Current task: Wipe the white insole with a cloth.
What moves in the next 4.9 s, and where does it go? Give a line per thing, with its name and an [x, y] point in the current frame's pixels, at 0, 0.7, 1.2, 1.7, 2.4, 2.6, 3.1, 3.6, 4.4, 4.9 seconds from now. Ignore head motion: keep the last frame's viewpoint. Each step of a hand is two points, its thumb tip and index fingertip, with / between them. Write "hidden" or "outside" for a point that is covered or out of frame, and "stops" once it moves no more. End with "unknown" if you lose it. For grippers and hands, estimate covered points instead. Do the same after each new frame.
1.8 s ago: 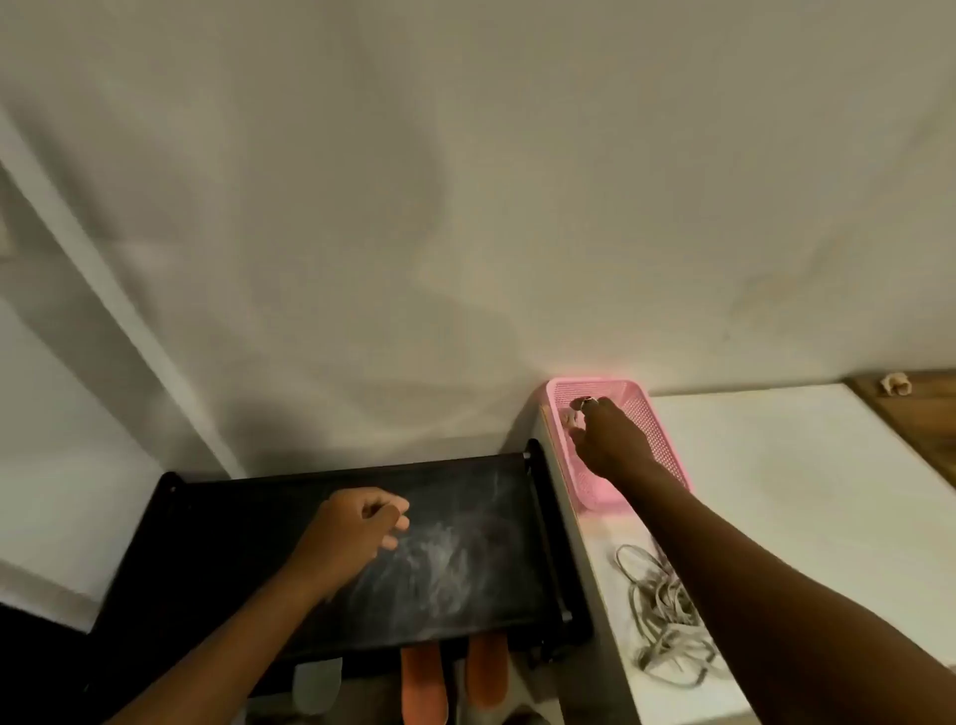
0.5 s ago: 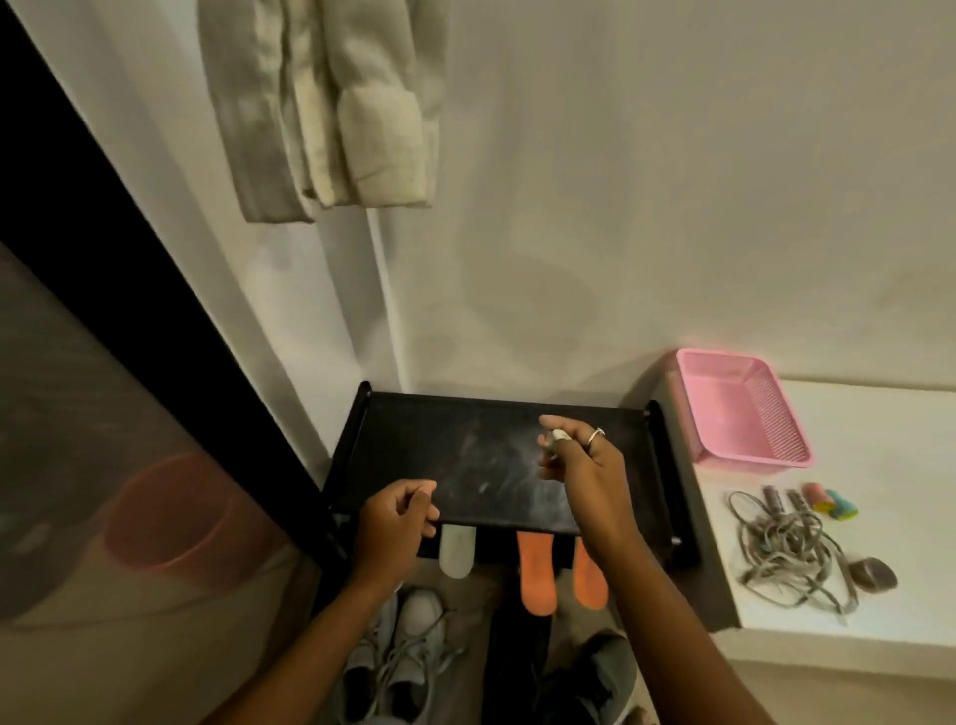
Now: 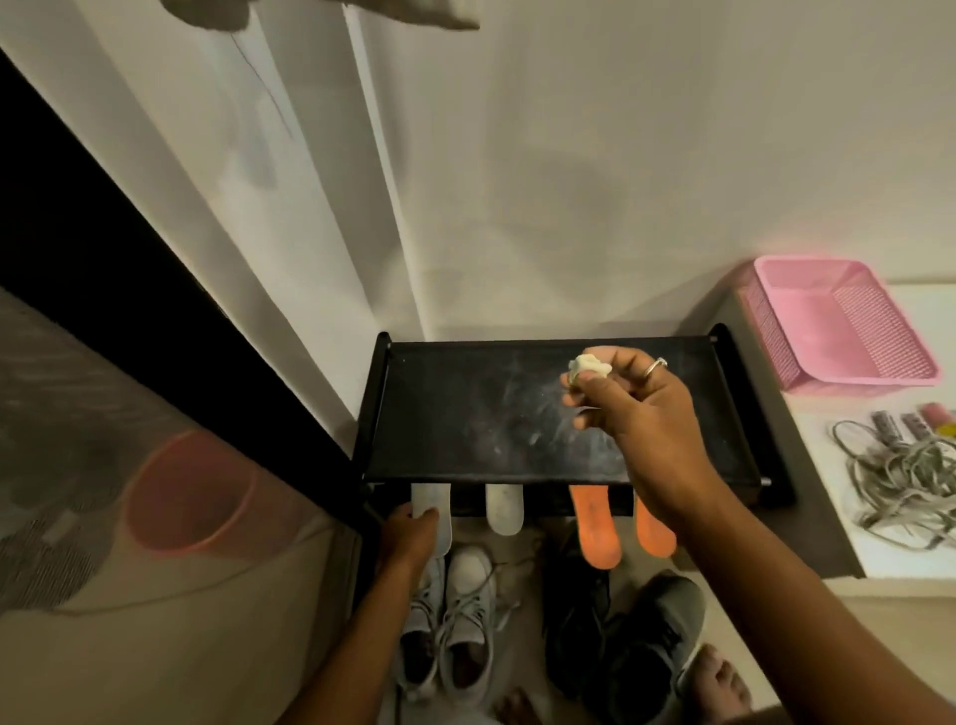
small wadded white cloth: [589, 368] [577, 377] [622, 390] hidden hidden hidden hidden hidden hidden hidden
white insole: [432, 511] [439, 507] [417, 541] hidden hidden hidden hidden hidden hidden hidden
left hand: [438, 511]/[424, 512] [439, 511]/[431, 508] [403, 571]/[414, 549] unknown
right hand: [586, 374]/[578, 363] [577, 382]/[570, 374] [619, 406]/[608, 388] unknown

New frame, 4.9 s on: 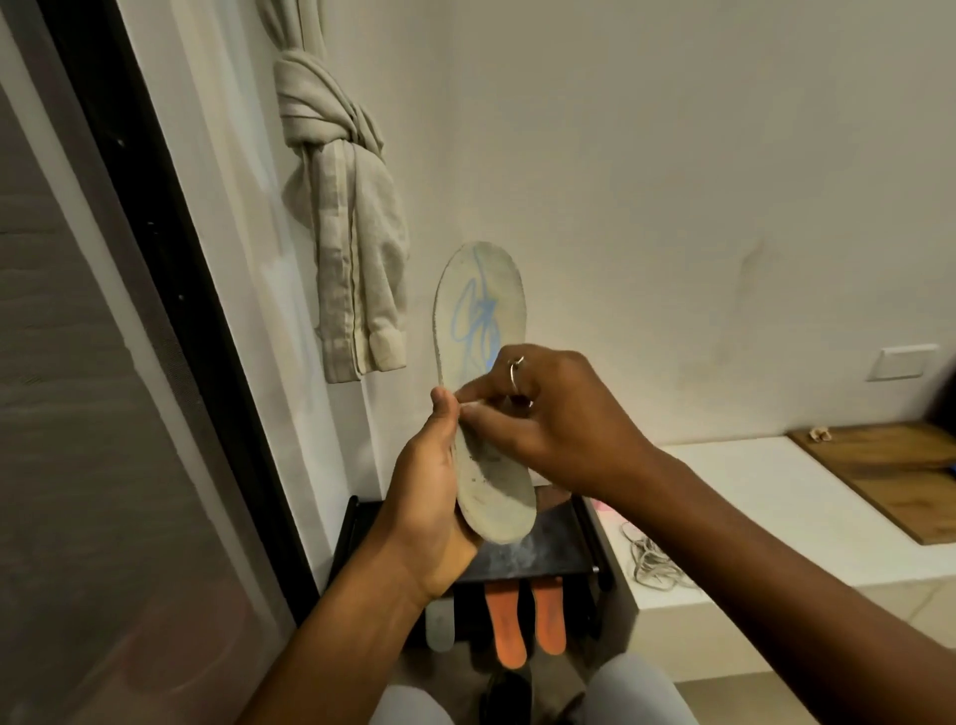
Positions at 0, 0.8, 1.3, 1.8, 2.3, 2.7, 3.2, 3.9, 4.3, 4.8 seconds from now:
small wadded white cloth: [462, 401] [480, 450] [498, 402] [488, 400] [501, 372] [491, 385] [482, 413] [490, 369] [499, 380] [481, 416]
white insole: [481, 392] [487, 397] [507, 410] [501, 418] [511, 409] [511, 410] [501, 422] [500, 447] [509, 456] [501, 463]
left hand: [448, 388]/[521, 378] [440, 393]/[518, 386] [466, 396]/[534, 388] [465, 398]/[527, 393] [471, 396]/[540, 394] [471, 395]/[541, 394] [461, 386]/[531, 386] [457, 382]/[536, 397] [474, 387]/[552, 407] [471, 390]/[551, 407]
right hand: [465, 405]/[457, 399] [486, 445]/[485, 437] [502, 397]/[499, 393] [495, 400]/[492, 385] [513, 368]/[507, 357] [506, 384]/[498, 370] [494, 413]/[487, 396] [503, 370]/[500, 360] [510, 377]/[504, 369] [491, 419]/[481, 404]

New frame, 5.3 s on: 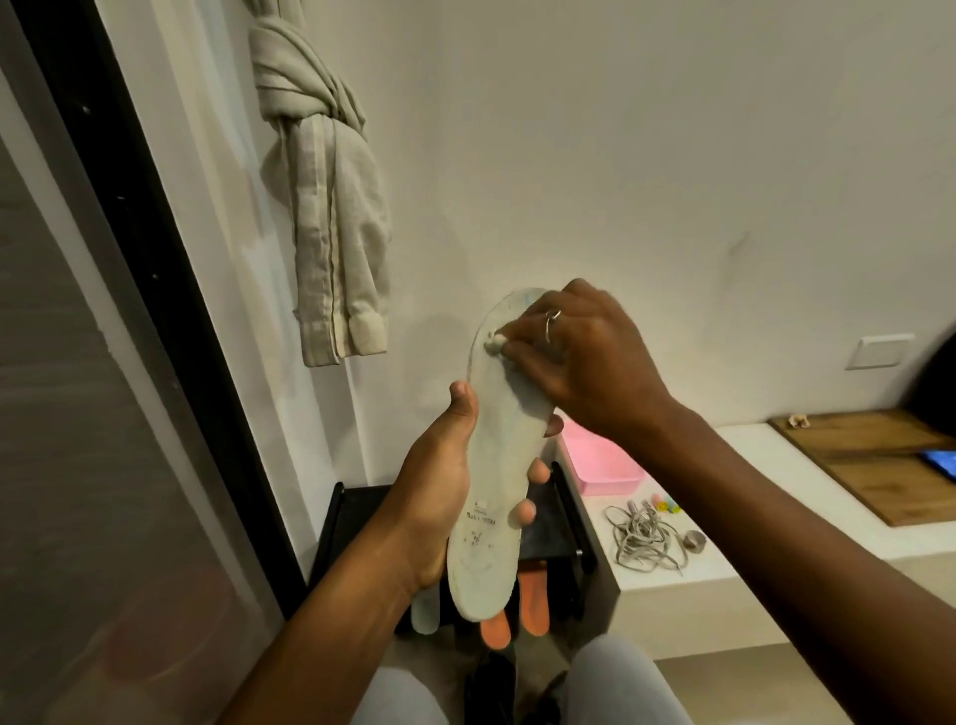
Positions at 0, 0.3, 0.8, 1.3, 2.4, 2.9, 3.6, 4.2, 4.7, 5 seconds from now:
small wadded white cloth: [494, 342] [486, 357] [488, 380] [503, 383] [449, 436] [449, 414] [472, 402] [489, 325] [500, 313] [508, 314]
white insole: [502, 450] [498, 449] [493, 447] [495, 445] [478, 480] [469, 489] [475, 491] [487, 493] stops
left hand: [473, 378]/[561, 420] [466, 374]/[558, 415] [459, 373]/[541, 410] [466, 372]/[540, 400] [432, 366]/[521, 378] [433, 363]/[519, 381] [442, 364]/[525, 387] [449, 366]/[534, 399] stops
right hand: [506, 343]/[503, 333] [495, 360]/[491, 347] [500, 375]/[495, 366] [517, 381]/[519, 383] [460, 434]/[455, 416] [454, 422]/[454, 408] [484, 402]/[481, 396] [494, 326]/[498, 322] [504, 308]/[508, 308] [511, 312]/[516, 310]

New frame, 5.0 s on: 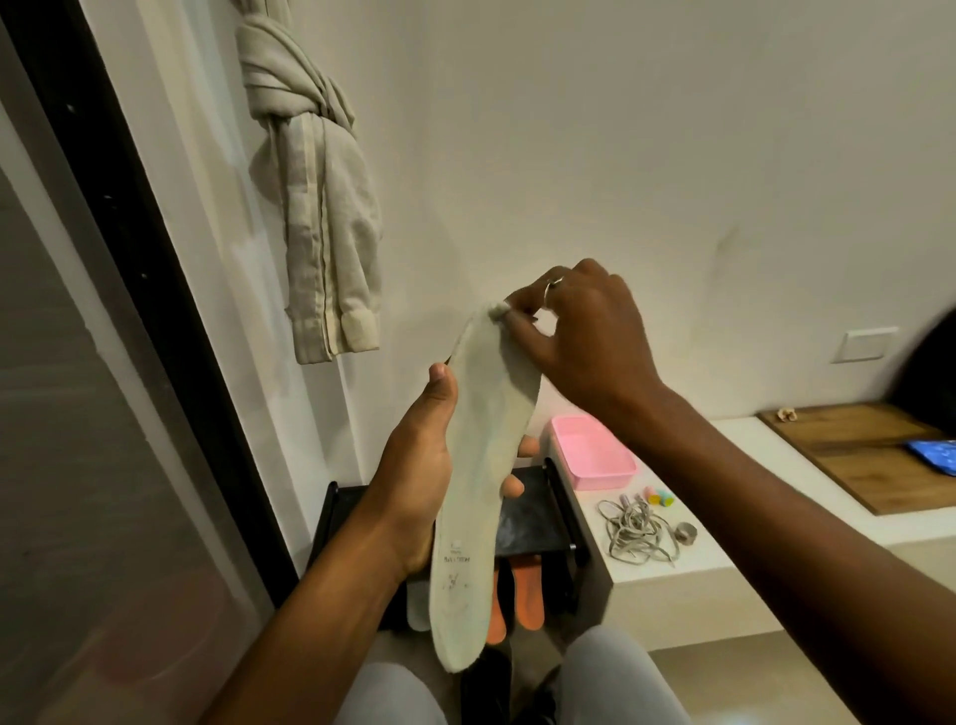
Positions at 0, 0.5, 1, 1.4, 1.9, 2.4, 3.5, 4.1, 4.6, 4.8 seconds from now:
small wadded white cloth: [499, 309] [479, 322] [462, 361] [480, 326] [494, 352] [485, 383] [490, 354] [453, 401] [486, 356] [460, 426]
left hand: [446, 363]/[519, 395] [450, 366]/[525, 398] [446, 360]/[521, 384] [453, 362]/[528, 397] [448, 366]/[521, 386] [450, 365]/[522, 385] [444, 360]/[519, 386] [438, 357]/[513, 383] [439, 357]/[517, 379] [435, 355]/[502, 368]
right hand: [502, 307]/[507, 306] [483, 326]/[486, 319] [469, 367]/[474, 356] [490, 331]/[495, 325] [504, 352]/[508, 347] [494, 385]/[502, 382] [500, 352]/[504, 347] [459, 404]/[459, 388] [499, 358]/[503, 350] [474, 427]/[472, 419]

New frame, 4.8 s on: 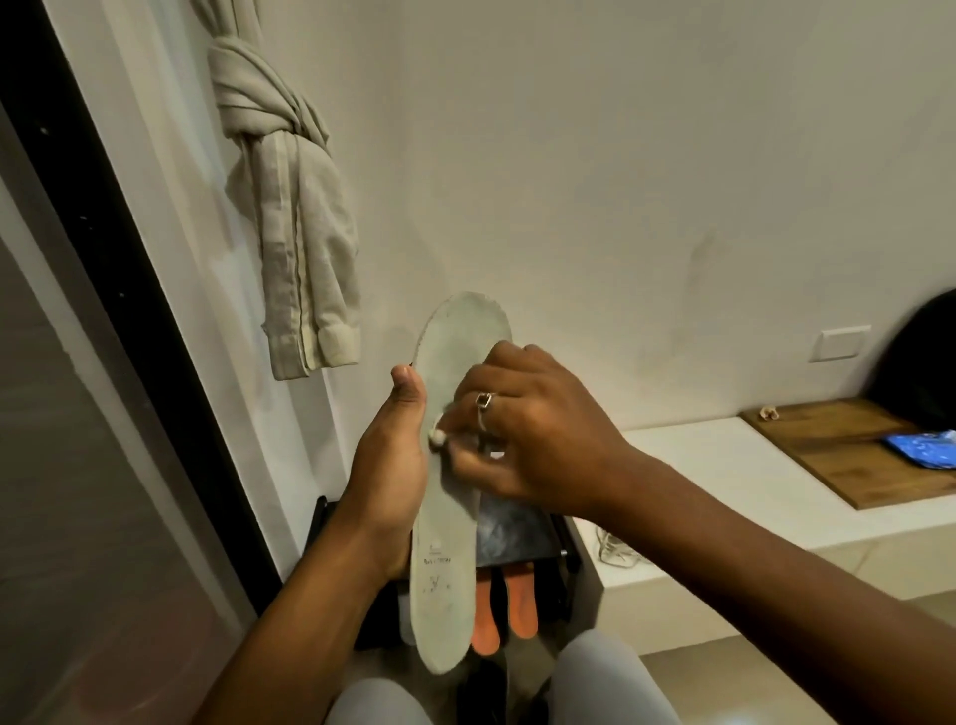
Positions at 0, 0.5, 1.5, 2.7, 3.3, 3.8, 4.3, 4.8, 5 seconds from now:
small wadded white cloth: [438, 435] [471, 388] [440, 427] [485, 314] [471, 409] [495, 371] [453, 459] [484, 395] [457, 454]
white insole: [450, 483] [460, 484] [451, 490] [476, 497] [469, 495] [480, 500] [461, 499] [474, 496] [466, 500]
left hand: [411, 366]/[478, 377] [416, 366]/[484, 380] [397, 363]/[487, 381] [446, 376]/[520, 411] [436, 374]/[505, 395] [443, 379]/[518, 400] [432, 373]/[492, 382] [438, 370]/[511, 391] [432, 372]/[497, 383]
right hand: [452, 435]/[450, 428] [481, 384]/[487, 382] [448, 425]/[453, 413] [487, 312]/[490, 311] [484, 408]/[480, 405] [502, 372]/[508, 370] [456, 460]/[461, 453] [493, 401]/[500, 398] [463, 454]/[470, 449]

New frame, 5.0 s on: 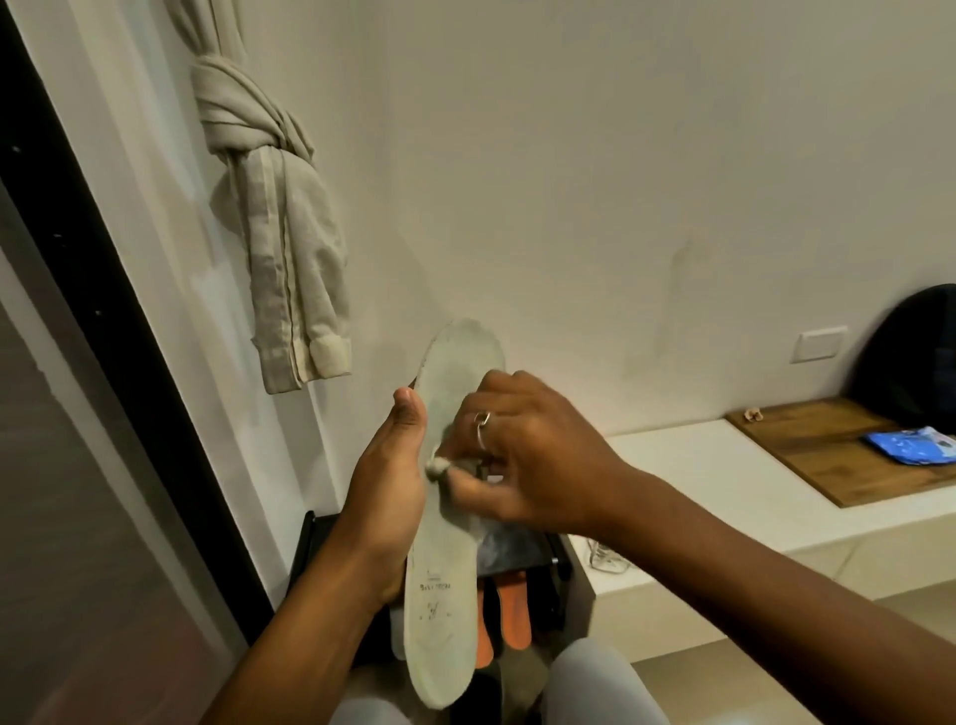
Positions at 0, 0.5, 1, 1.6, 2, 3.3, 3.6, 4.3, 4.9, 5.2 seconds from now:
small wadded white cloth: [438, 466] [439, 419] [466, 358] [434, 401] [479, 329] [469, 409] [449, 444] [432, 468] [453, 420] [461, 390]
white insole: [448, 513] [445, 504] [462, 516] [450, 515] [464, 516] [458, 510] [452, 507] [445, 470] [458, 482] [463, 476]
left hand: [411, 385]/[478, 394] [408, 384]/[476, 397] [424, 388]/[497, 407] [418, 386]/[487, 404] [436, 394]/[509, 426] [429, 387]/[492, 397] [429, 389]/[480, 394] [401, 395]/[473, 415] [420, 395]/[486, 404] [432, 400]/[486, 403]
right hand: [444, 467]/[452, 461] [443, 427]/[455, 424] [471, 361]/[480, 356] [443, 408]/[447, 394] [482, 329]/[486, 326] [479, 413]/[481, 409] [460, 447]/[461, 442] [442, 473]/[445, 467] [468, 422]/[471, 420] [469, 394]/[473, 384]

